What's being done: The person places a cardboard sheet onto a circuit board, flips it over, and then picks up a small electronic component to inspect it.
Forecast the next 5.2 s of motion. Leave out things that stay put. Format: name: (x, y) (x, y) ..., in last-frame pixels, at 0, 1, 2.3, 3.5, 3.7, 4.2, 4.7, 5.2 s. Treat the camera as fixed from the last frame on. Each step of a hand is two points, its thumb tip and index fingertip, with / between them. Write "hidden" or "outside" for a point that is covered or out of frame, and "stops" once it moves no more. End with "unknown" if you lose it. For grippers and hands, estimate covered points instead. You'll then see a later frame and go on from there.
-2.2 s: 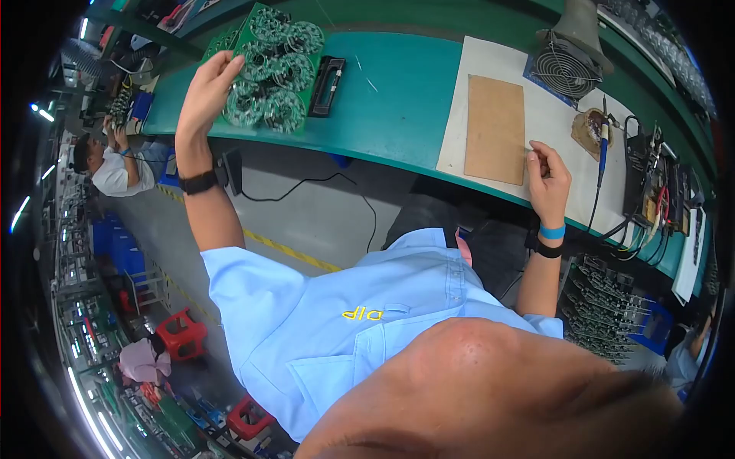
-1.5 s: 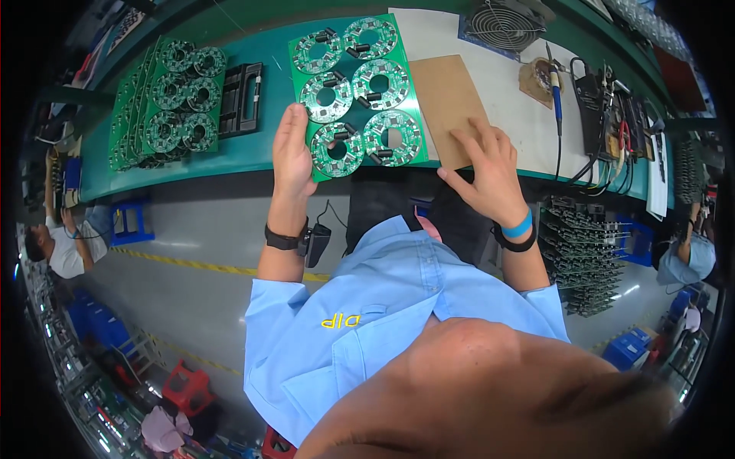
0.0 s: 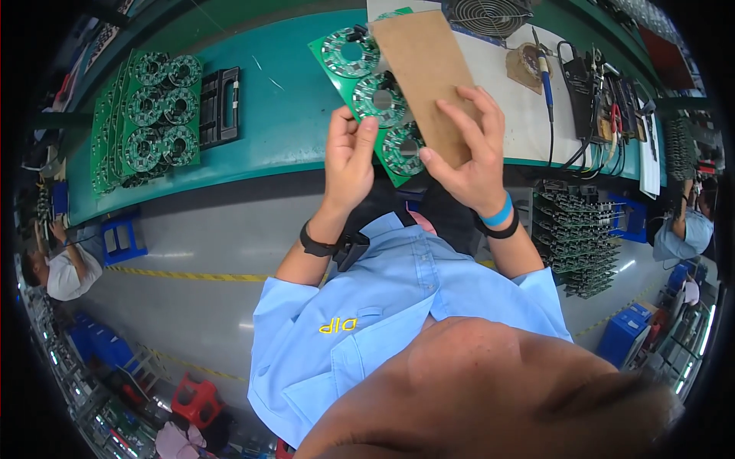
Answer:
green circuit board panel with six rings: (385, 92) (409, 96) (438, 100) (443, 92) (432, 86) stops
brown cardboard sheet: (430, 86) (433, 92) (429, 99) (445, 87) (431, 94) (436, 101) (436, 100) (438, 93)
left hand: (370, 121)/(371, 109) (414, 107)/(405, 101) (438, 104)/(453, 61) (418, 111)/(437, 62) (425, 112)/(437, 60) (436, 116)/(443, 63) (439, 114)/(451, 64) (366, 26)/(359, 16)
right hand: (430, 149)/(444, 105) (444, 162)/(435, 103) (454, 163)/(440, 138) (476, 133)/(486, 109) (467, 151)/(474, 120) (468, 152)/(477, 118) (482, 136)/(491, 111) (486, 129)/(492, 111)

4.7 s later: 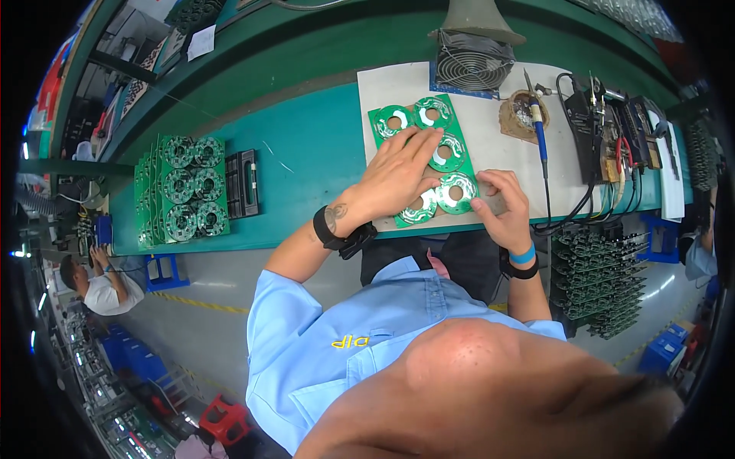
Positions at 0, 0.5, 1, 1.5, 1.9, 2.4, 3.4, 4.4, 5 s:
left hand: (433, 183)/(438, 132) (357, 102)/(352, 90) (351, 97)/(344, 74) (357, 87)/(400, 96) (324, 78)/(343, 76) (343, 87)/(353, 85) (386, 115)/(384, 99) (377, 112)/(378, 93) (375, 108)/(372, 86)
right hand: (475, 201)/(481, 175) (480, 193)/(485, 173) (489, 185)/(492, 167) (494, 157)/(469, 157) (515, 170)/(496, 173) (505, 174)/(489, 177) (517, 162)/(509, 146) (502, 168)/(494, 158) unknown

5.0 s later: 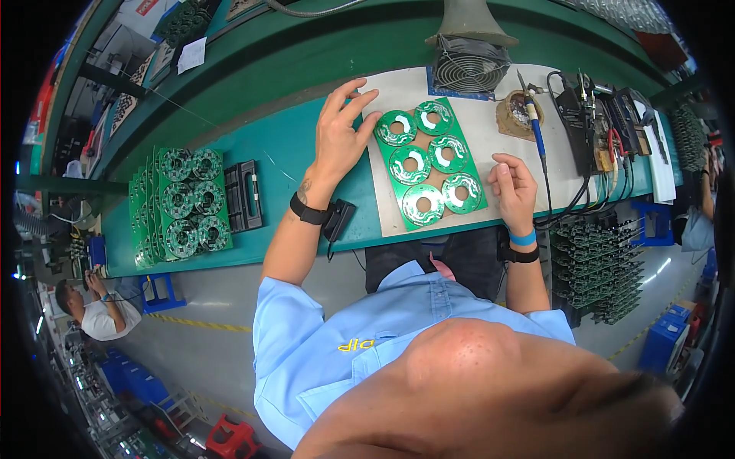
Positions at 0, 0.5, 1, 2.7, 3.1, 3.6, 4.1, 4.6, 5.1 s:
small black electronic component: hidden hidden hidden hidden hidden (327, 46) (350, 62) (359, 59) (358, 59)
left hand: (378, 114)/(375, 91) (273, 29)/(277, 29) (284, 11)/(289, 9) (296, 1)/(301, 1) (290, 9)/(294, 8) (318, 45)/(319, 38) (350, 65)/(329, 47) (352, 65)/(356, 57) (357, 66)/(353, 56)

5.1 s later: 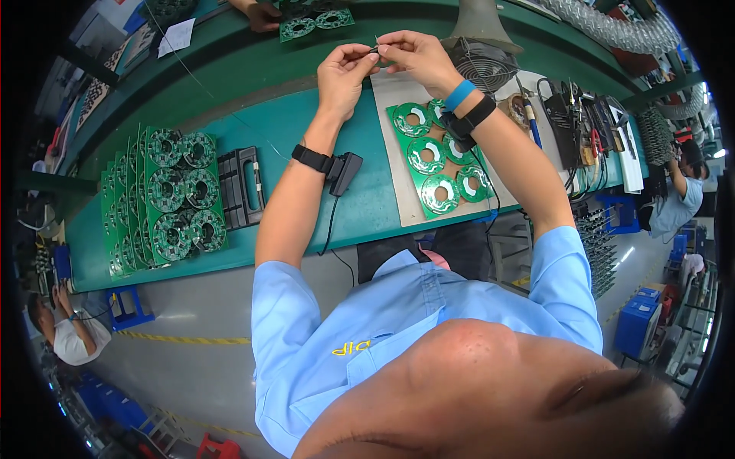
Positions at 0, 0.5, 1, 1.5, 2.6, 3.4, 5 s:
small black electronic component: (374, 49) (390, 43) (394, 45) (388, 44) (364, 33) (373, 37) hidden
left hand: (374, 56)/(369, 46) (390, 53)/(385, 42) (383, 46)/(387, 42) (379, 40)/(386, 44) (352, 27)/(363, 34) (363, 31)/(370, 39) unknown
right hand: (382, 48)/(377, 42) (398, 40)/(392, 36) (408, 43)/(403, 38) (394, 47)/(389, 42) (384, 50)/(376, 38) (392, 36)/(377, 31) unknown

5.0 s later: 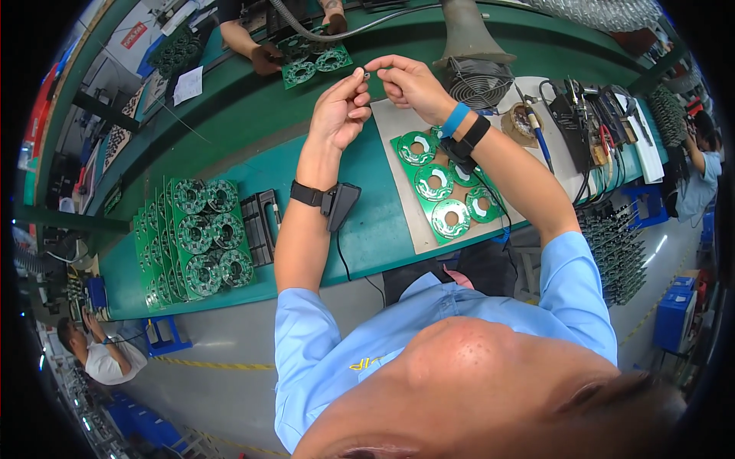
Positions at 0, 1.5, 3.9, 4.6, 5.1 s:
small black electronic component: hidden (366, 76) (334, 80) stops

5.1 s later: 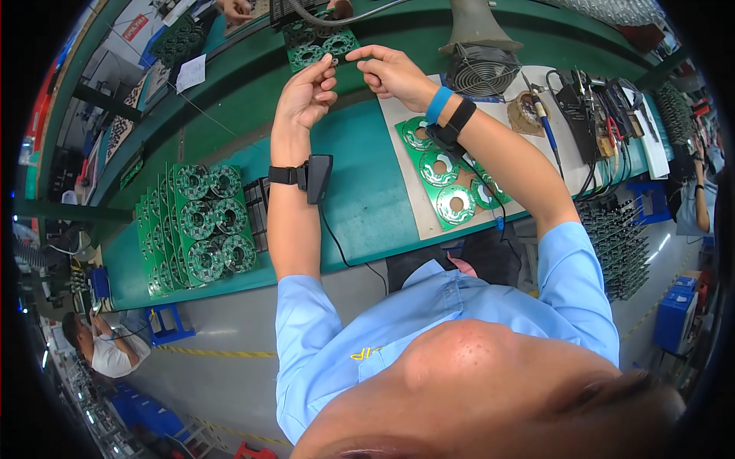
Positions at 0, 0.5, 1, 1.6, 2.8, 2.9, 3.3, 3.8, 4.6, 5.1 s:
small black electronic component: (334, 62) (352, 67) (362, 78) (358, 75) (360, 71) (362, 73) stops
left hand: (326, 55)/(331, 63) (342, 62)/(350, 69) (353, 74)/(362, 81) (348, 74)/(355, 79) (348, 73)/(354, 75) (350, 73)/(356, 75) (358, 73)/(362, 77) (358, 75)/(359, 74) (367, 77)/(363, 70) (368, 78)/(364, 70)
right hand: (360, 64)/(346, 60) (384, 66)/(375, 67) (367, 81)/(364, 87) (372, 72)/(370, 75) (371, 67)/(364, 71) (369, 65)/(364, 71) (373, 64)/(371, 69) (359, 85)/(354, 75) (373, 74)/(365, 67) (372, 77)/(365, 68)

